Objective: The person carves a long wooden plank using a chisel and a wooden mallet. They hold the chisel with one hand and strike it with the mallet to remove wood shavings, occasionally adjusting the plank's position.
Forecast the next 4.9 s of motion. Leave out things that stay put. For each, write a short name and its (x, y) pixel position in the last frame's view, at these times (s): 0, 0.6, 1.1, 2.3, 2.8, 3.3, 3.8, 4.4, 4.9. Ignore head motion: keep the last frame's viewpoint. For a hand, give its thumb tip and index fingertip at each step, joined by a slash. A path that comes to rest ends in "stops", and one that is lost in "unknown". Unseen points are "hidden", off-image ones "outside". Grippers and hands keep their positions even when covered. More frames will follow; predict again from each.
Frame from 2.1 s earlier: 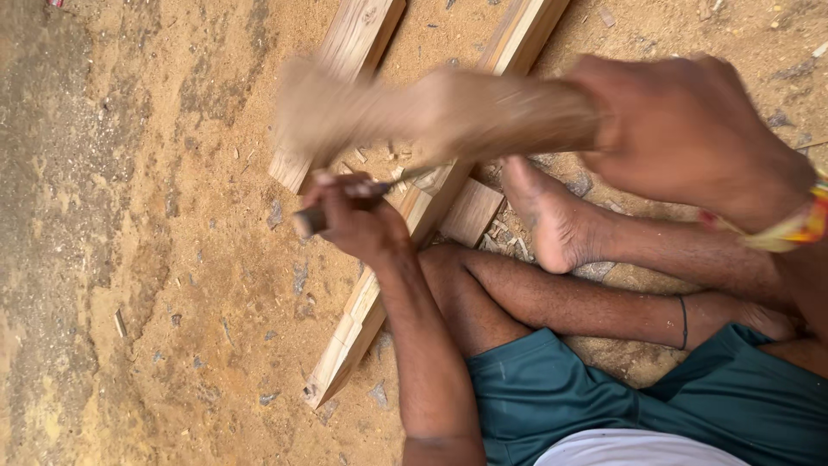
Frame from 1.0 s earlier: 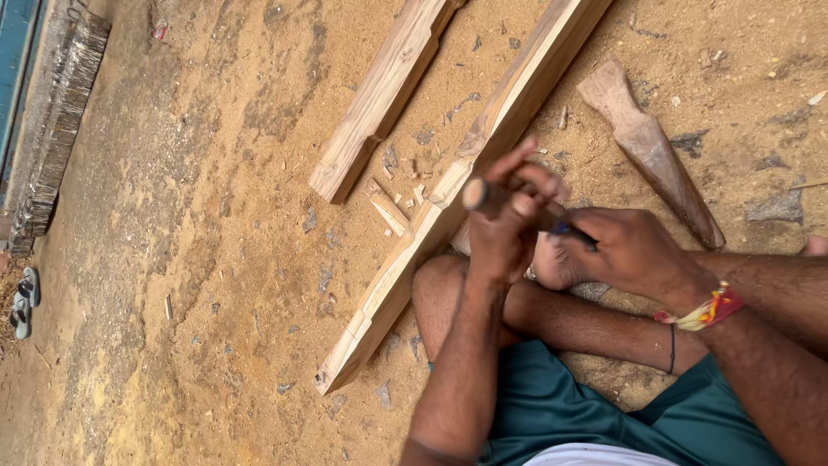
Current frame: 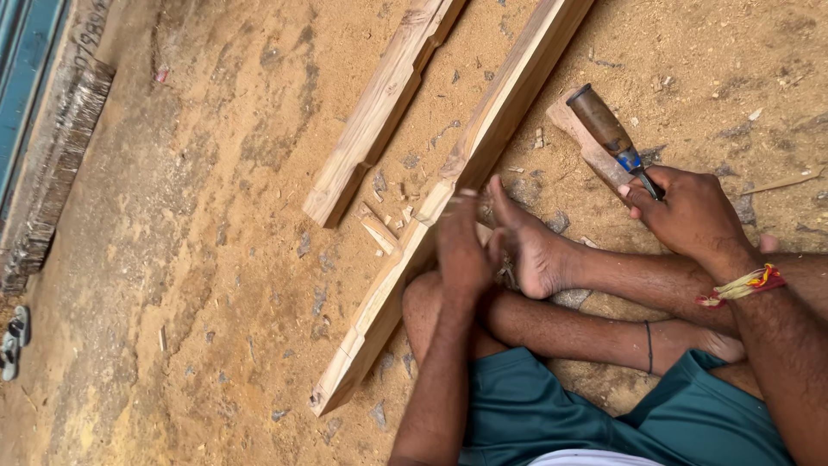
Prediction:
wooden-handled chisel: (621, 149) (617, 154) (647, 145) (651, 169) (738, 142) (739, 155) (732, 162) (699, 167) (653, 146)
long wooden plank: (472, 158) (472, 158) (476, 156) (318, 313) (338, 302) (374, 347) (378, 353) (379, 357) (353, 325)
left hand: (503, 236)/(467, 201) (443, 235)/(405, 201) (421, 267)/(392, 258) (331, 338)/(291, 309) (362, 331)/(312, 293) (410, 367)/(365, 331) (420, 343)/(387, 307) (399, 374)/(370, 330) (377, 354)/(351, 310)
right hand: (625, 194)/(637, 199) (629, 193)/(639, 198) (650, 194)/(658, 212) (660, 214)/(667, 220) (710, 181)/(702, 187) (710, 179)/(695, 187) (706, 194)/(689, 203) (707, 168)/(700, 177) unknown

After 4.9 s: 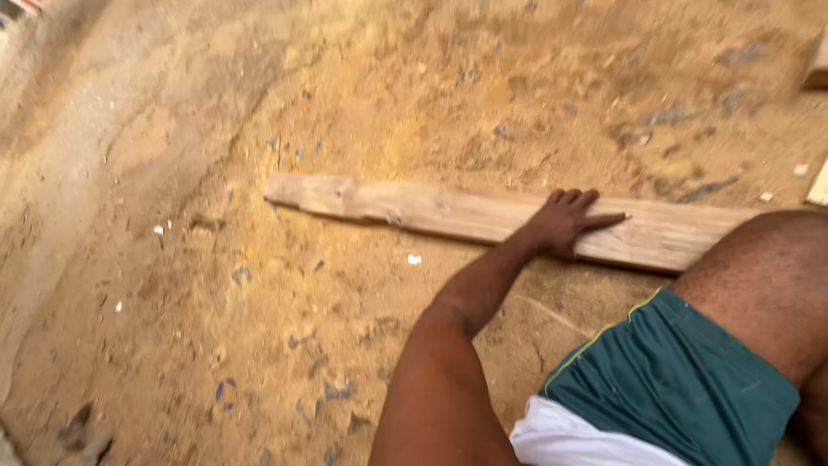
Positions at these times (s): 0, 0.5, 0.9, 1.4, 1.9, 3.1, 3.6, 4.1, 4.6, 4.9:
wooden mallet: (0, 0) (0, 0) (0, 0) (0, 0) (0, 0) outside outside outside outside outside
long wooden plank: (634, 233) (564, 262) (623, 280) (614, 279) (633, 266) stops
left hand: (573, 256)/(629, 215) (523, 292)/(558, 229) outside outside outside outside outside outside outside outside

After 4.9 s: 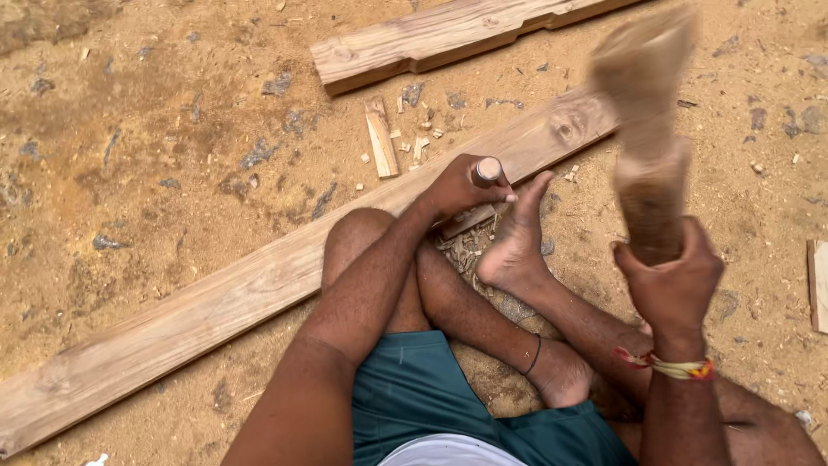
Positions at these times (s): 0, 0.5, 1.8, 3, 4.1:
wooden mallet: (649, 153) (545, 175) (773, 196) (570, 187) (609, 170)
wooden-handled chisel: (485, 173) (480, 188) (495, 145) (515, 181) (515, 178)
left hand: (510, 197)/(505, 189) (508, 207)/(503, 196) (532, 158)/(519, 158) (537, 200)/(535, 184) (526, 206)/(530, 184)
right hand: (618, 236)/(653, 216) (585, 238)/(601, 220) (640, 252)/(699, 230) (604, 258)/(625, 234) (607, 242)/(636, 226)

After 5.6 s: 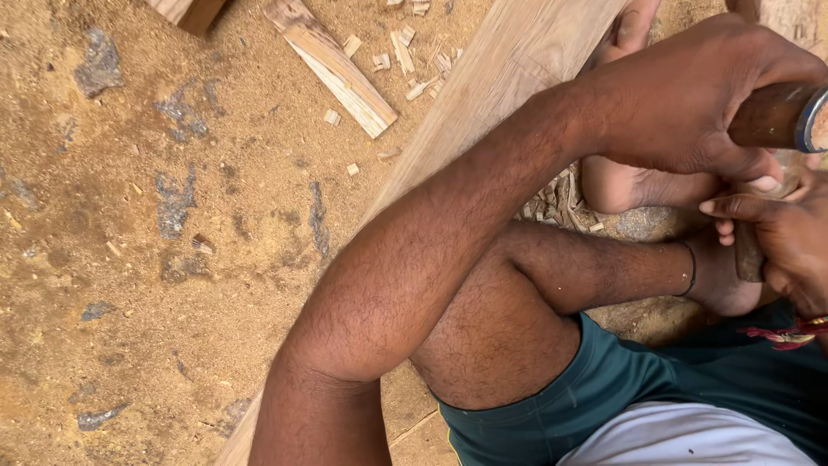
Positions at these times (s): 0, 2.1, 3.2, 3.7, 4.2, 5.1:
wooden mallet: (763, 188) (761, 36) hidden (781, 144) (764, 131) (726, 170)
wooden-handled chisel: (776, 119) hidden (711, 47) (671, 124) (679, 109) (694, 82)
right hand: (713, 201)/(724, 185) (612, 138)/(627, 145) (674, 177)/(690, 178) (707, 227)/(727, 227) (690, 221)/(717, 216) (692, 213)/(697, 228)

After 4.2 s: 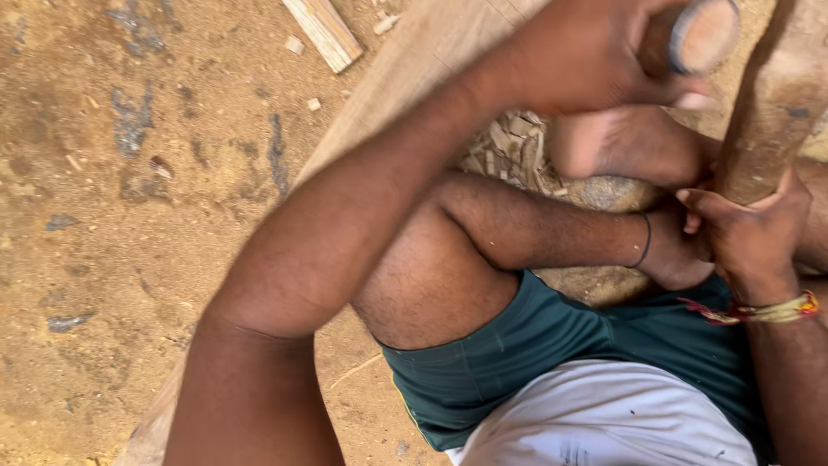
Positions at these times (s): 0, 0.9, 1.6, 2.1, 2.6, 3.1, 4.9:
wooden mallet: (780, 97) (734, 152) hidden hidden hidden hidden hidden
wooden-handled chisel: (692, 58) (713, 30) hidden hidden hidden hidden hidden
right hand: (688, 192)/(716, 187) (693, 195)/(696, 211) (587, 100)/(605, 100) (588, 105)/(605, 96) (580, 107)/(598, 90) (575, 108)/(591, 82) (591, 138)/(586, 105)

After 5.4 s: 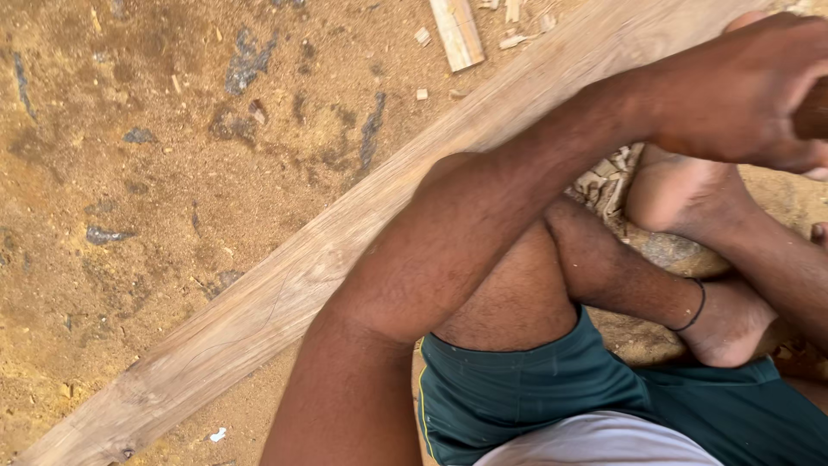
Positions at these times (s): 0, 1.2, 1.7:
wooden mallet: hidden outside (822, 175)
wooden-handled chisel: (811, 114) (677, 101) (690, 25)
left hand: (818, 175)/outside (690, 156)/(708, 92) (759, 52)/(751, 19)
right hand: (619, 168)/(630, 140) (798, 240)/outside (734, 257)/(746, 247)

